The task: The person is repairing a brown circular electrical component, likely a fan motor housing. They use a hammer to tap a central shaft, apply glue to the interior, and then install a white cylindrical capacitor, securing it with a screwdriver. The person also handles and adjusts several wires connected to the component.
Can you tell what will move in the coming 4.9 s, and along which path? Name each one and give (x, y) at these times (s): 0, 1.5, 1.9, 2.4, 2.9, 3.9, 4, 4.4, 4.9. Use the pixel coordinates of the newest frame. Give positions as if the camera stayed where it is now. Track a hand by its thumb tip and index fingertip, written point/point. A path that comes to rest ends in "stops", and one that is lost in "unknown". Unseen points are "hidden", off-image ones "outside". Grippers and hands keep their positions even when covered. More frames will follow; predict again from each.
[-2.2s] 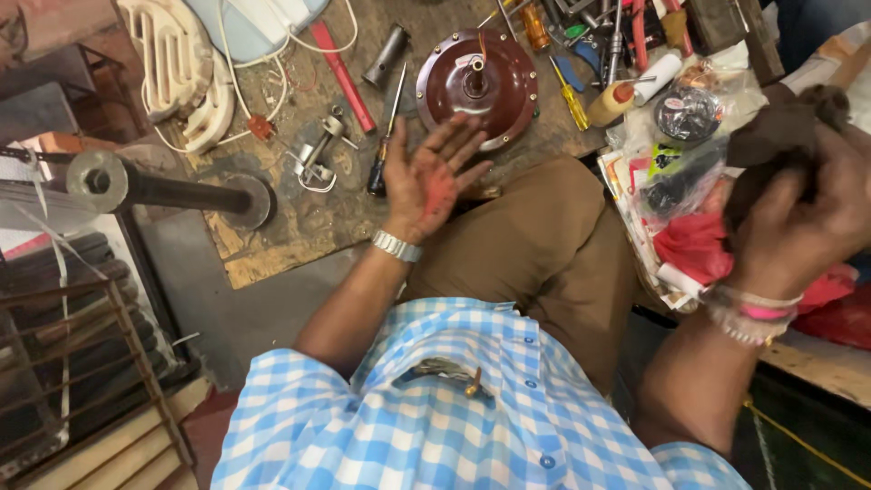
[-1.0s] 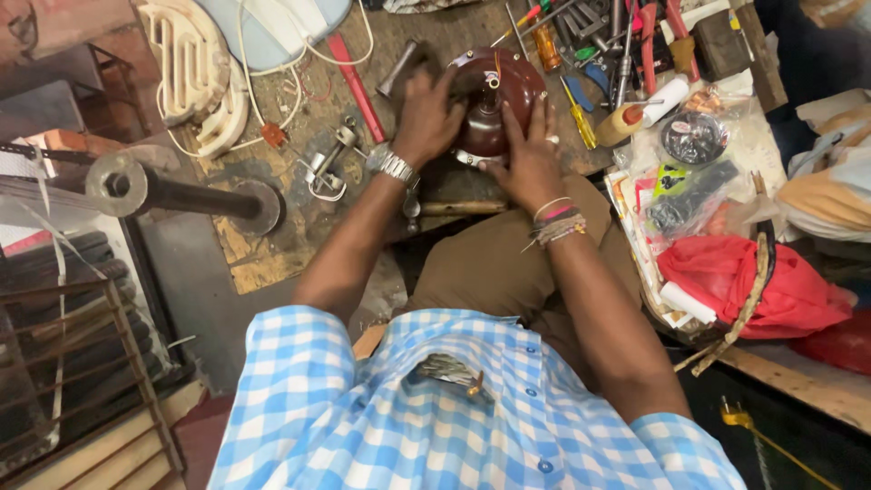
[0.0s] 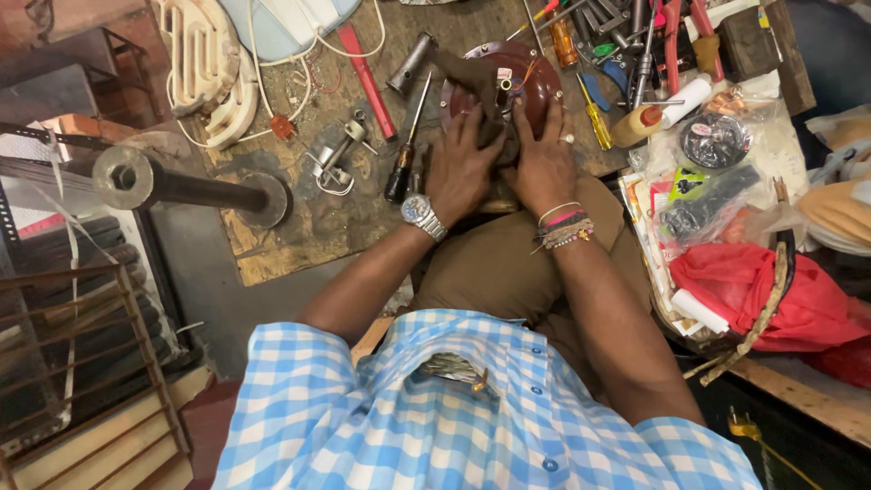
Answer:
dark brown cloth rag: (470, 93) (557, 139) (557, 53) (541, 70) (545, 80) (549, 116) (528, 110) (527, 118) (576, 81)
left hand: (481, 160)/(501, 128) (470, 141)/(449, 120) (467, 140)/(448, 108) (452, 119)/(436, 87) (452, 104)/(443, 82) (458, 123)/(436, 97) (460, 127)/(431, 92) stops
right hand: (505, 172)/(518, 100) (555, 165)/(556, 121) (537, 85)/(508, 70) (538, 93)/(517, 76) (536, 91)/(523, 75) (496, 124)/(486, 93) (515, 142)/(503, 108) (469, 99)/(476, 73) (522, 84)/(516, 68)

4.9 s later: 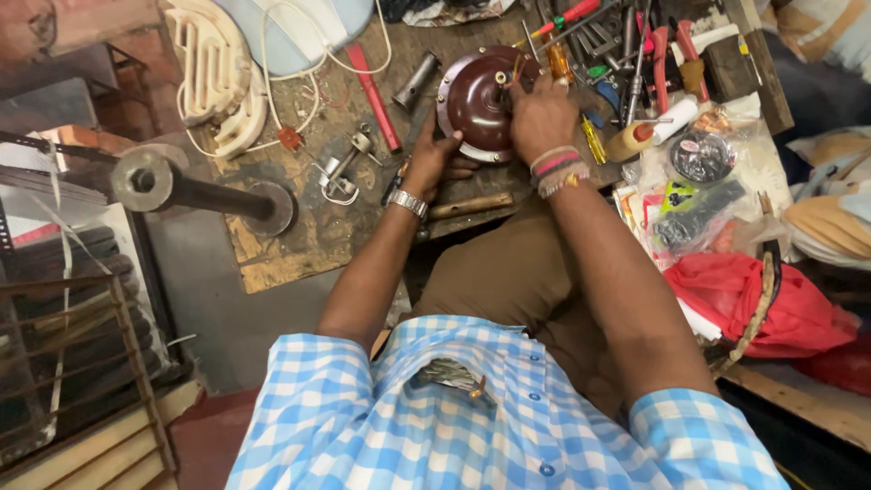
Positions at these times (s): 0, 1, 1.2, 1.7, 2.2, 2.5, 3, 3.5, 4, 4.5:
dark brown cloth rag: (572, 98) (732, 210) (657, 230) (657, 230) (657, 230) (657, 230) (657, 230) (657, 230) (657, 230) (655, 173)
left hand: (462, 135)/(437, 104) (496, 98)/(494, 71) (502, 89)/(498, 76) (529, 81)/(494, 78) (510, 71)/(483, 79) (543, 57)/(490, 68) (493, 373)/(477, 352) (498, 371)/(492, 338) (505, 365)/(505, 323) (508, 209)/(526, 187)
right hand: (522, 99)/(516, 84) (632, 193)/(649, 173) (504, 160)/(529, 105) (498, 166)/(520, 108) (502, 170)/(518, 110) (509, 169)/(518, 112) (508, 169)/(515, 119) (510, 172)/(516, 120) (598, 268)/(610, 218) (651, 223)/(656, 210)

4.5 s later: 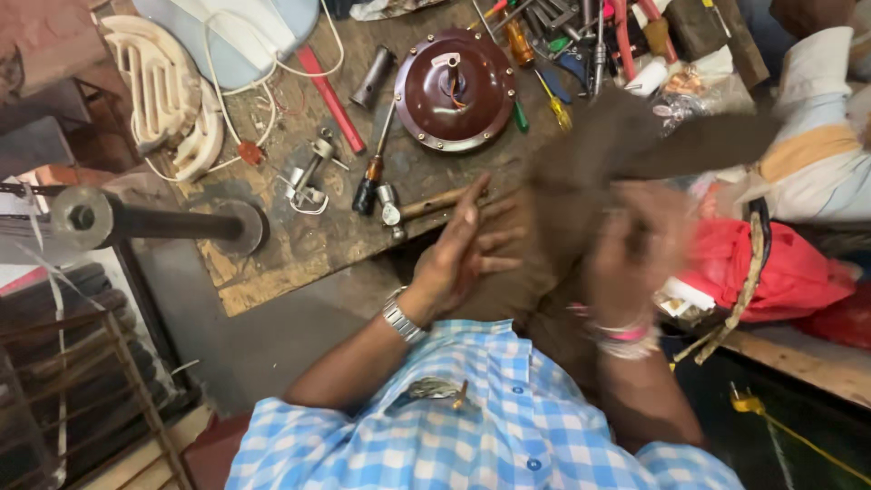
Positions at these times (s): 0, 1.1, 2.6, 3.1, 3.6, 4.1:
dark brown cloth rag: (606, 157) (449, 182) (263, 216) stops
white cylindrical capacitor with wires: (297, 182) (297, 182) (297, 182) (293, 186) (402, 147) (538, 136)
metal shackle with bolt: (321, 150) (321, 150) (324, 144) (302, 106) stops
left hand: (472, 211)/(492, 186) (446, 208)/(435, 162) (319, 151)/(314, 134) (317, 209)/(289, 186) (393, 199)/(399, 148) (471, 141)/(458, 102)
right hand: (620, 209)/(622, 195) (455, 193)/(456, 153) (434, 218)/(430, 206) (432, 219)/(428, 207) (457, 180)/(451, 143) (540, 150)/(546, 134)

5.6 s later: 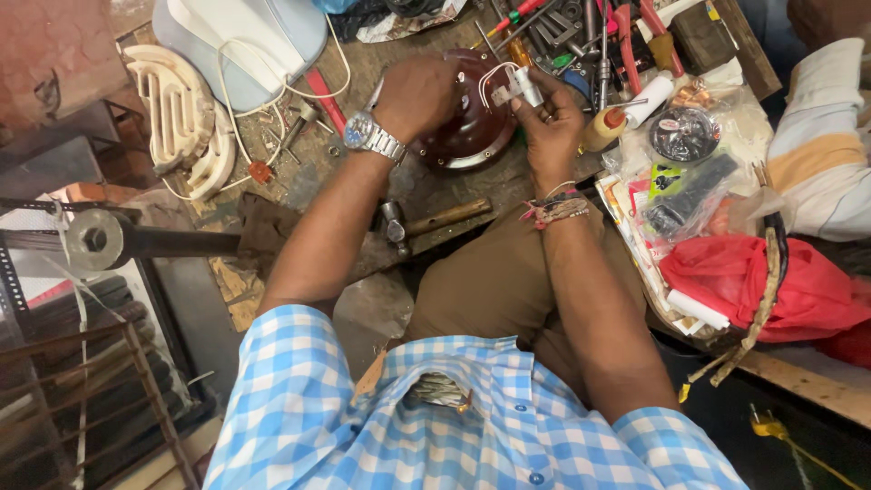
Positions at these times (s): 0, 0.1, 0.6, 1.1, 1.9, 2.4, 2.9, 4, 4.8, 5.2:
white cylindrical capacitor with wires: (527, 88) (527, 88) (525, 87) (531, 82) (497, 92) (503, 95) (506, 84) (470, 77) stops
left hand: (459, 81)/(450, 71) (472, 70)/(457, 54) (503, 28)/(507, 15) (525, 18)/outside (477, 102)/(475, 71) (481, 119)/(476, 89) (461, 105)/(442, 81) (457, 82)/(452, 74) (458, 96)/(452, 70) (457, 109)/(452, 67)
right hand: (514, 102)/(534, 71) (514, 102)/(534, 71) (509, 103)/(525, 71) (517, 96)/(534, 65) (506, 113)/(512, 82) (494, 125)/(505, 93) (498, 107)/(506, 84) (470, 102)/(472, 77) stops

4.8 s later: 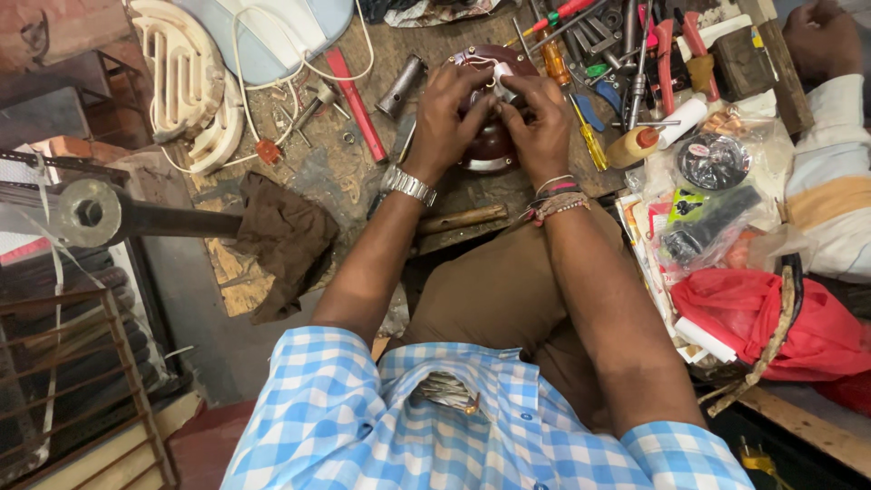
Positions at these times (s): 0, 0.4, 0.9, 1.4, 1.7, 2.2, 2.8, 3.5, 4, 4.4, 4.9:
yellow-handled screwdriver: (591, 140) (591, 140) (591, 140) (591, 140) (591, 140) (591, 140) (591, 140) (556, 116) (518, 121) (512, 124) (510, 125)
right hand: (501, 107)/(505, 79) (500, 107)/(504, 76) (519, 98)/(533, 65) (503, 107)/(515, 79) (500, 104)/(519, 82) (509, 104)/(534, 70) (653, 105)/(687, 78) (570, 142)/(574, 131) (518, 143)/(525, 116) (517, 147)/(521, 122) (514, 145)/(517, 121)

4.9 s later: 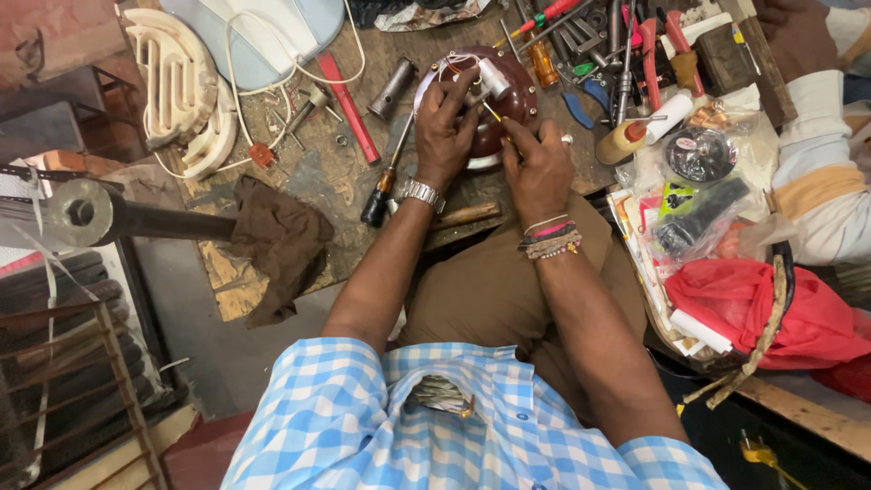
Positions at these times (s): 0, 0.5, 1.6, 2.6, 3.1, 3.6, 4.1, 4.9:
left hand: (476, 107)/(474, 65) (476, 107)/(474, 65) (476, 108)/(461, 95) (477, 108)/(463, 92) (477, 108)/(463, 93) (477, 107)/(463, 92) (477, 103)/(461, 91) (478, 104)/(466, 79)

